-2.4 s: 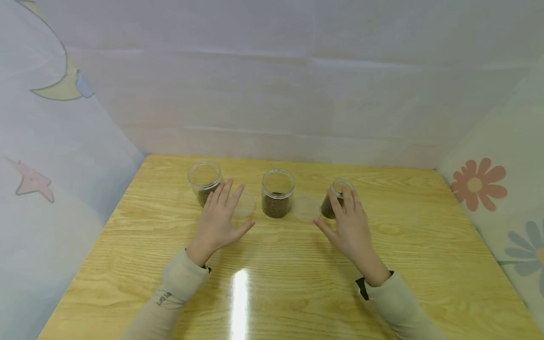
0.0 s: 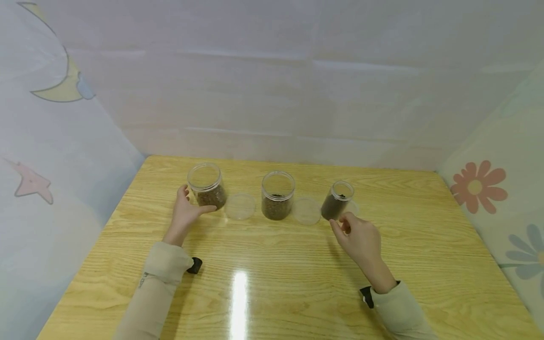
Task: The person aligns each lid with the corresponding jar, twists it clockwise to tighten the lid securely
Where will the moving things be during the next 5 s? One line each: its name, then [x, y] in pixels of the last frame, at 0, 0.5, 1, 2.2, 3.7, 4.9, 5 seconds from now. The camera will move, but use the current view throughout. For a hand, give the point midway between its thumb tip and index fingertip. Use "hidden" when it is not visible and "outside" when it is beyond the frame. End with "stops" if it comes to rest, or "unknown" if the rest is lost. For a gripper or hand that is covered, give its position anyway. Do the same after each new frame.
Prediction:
right hand: [343, 226] [342, 227] [339, 227] [303, 233] [280, 234] [268, 233] [267, 232]

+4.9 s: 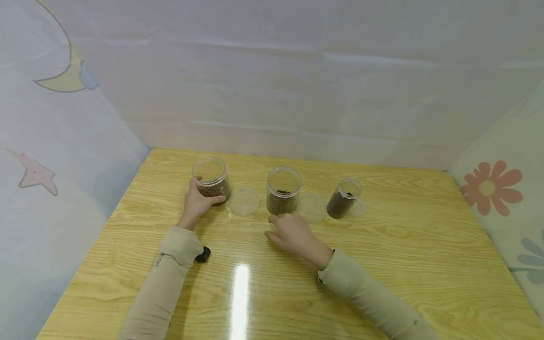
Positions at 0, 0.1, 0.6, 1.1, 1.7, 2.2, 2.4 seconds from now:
right hand: [273, 230] [272, 229] [267, 228] [261, 226] [254, 223] [248, 216] [247, 215]

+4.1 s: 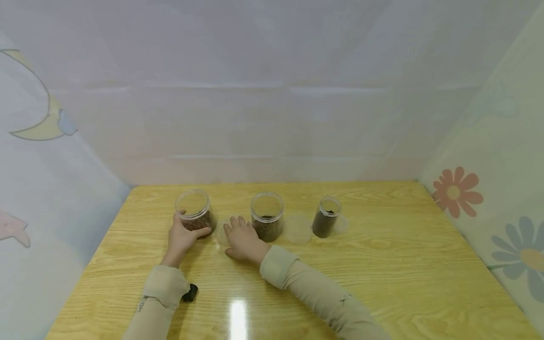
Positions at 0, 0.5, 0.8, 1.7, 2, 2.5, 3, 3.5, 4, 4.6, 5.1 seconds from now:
wide clear jar of coffee beans: [196, 212] [195, 212] [195, 213] [196, 214] [196, 214] [194, 217] [196, 221] [199, 225] [203, 228] [207, 231] [212, 232]
wide clear plastic lid: [225, 231] [224, 232] [224, 233] [224, 234] [223, 237] [224, 241] [225, 246] [228, 250] [231, 251] [235, 253] [241, 254]
right hand: [229, 240] [226, 237] [225, 237] [223, 235] [222, 237] [224, 241] [225, 245] [228, 250] [230, 252] [234, 254] [241, 256]

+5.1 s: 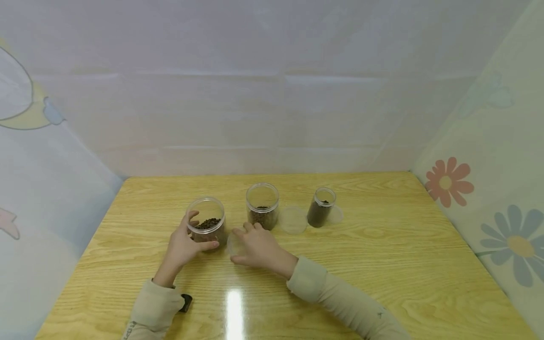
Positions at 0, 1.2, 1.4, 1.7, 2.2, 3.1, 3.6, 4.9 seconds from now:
wide clear jar of coffee beans: [207, 223] [221, 228] [223, 229] [225, 231] [233, 233] [243, 237] [246, 238] [260, 241]
wide clear plastic lid: [237, 245] [252, 246] [255, 246] [258, 246] [268, 246] [280, 242] [287, 244] [300, 241]
left hand: [213, 228] [225, 233] [228, 234] [230, 235] [237, 237] [247, 241] [250, 241] [263, 247]
right hand: [237, 246] [252, 247] [255, 246] [260, 246] [268, 246] [278, 242] [286, 241] [298, 239]

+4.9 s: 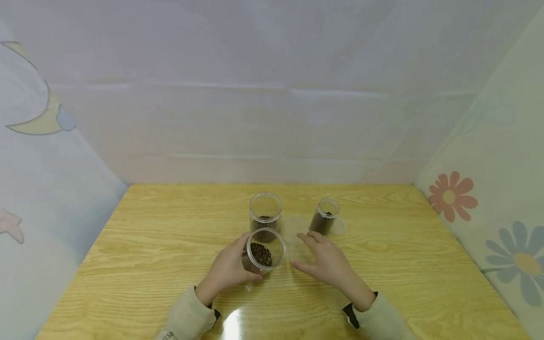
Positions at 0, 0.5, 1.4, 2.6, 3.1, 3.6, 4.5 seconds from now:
wide clear plastic lid: [303, 252] [307, 247] [301, 246] [285, 250] [282, 251] [284, 253] [288, 251]
right hand: [301, 250] [305, 244] [297, 247] [279, 252] [279, 254] [281, 254] [284, 250]

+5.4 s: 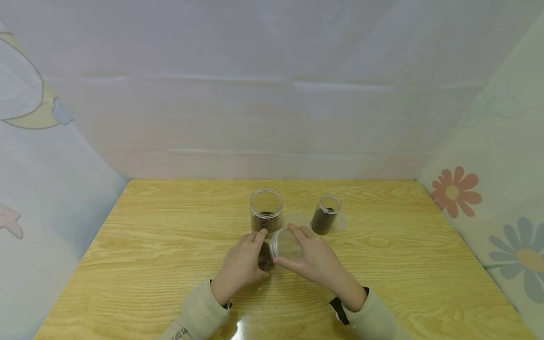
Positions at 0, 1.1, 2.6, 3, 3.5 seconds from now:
right hand: [286, 244] [286, 257] [282, 248] [283, 245] [289, 242]

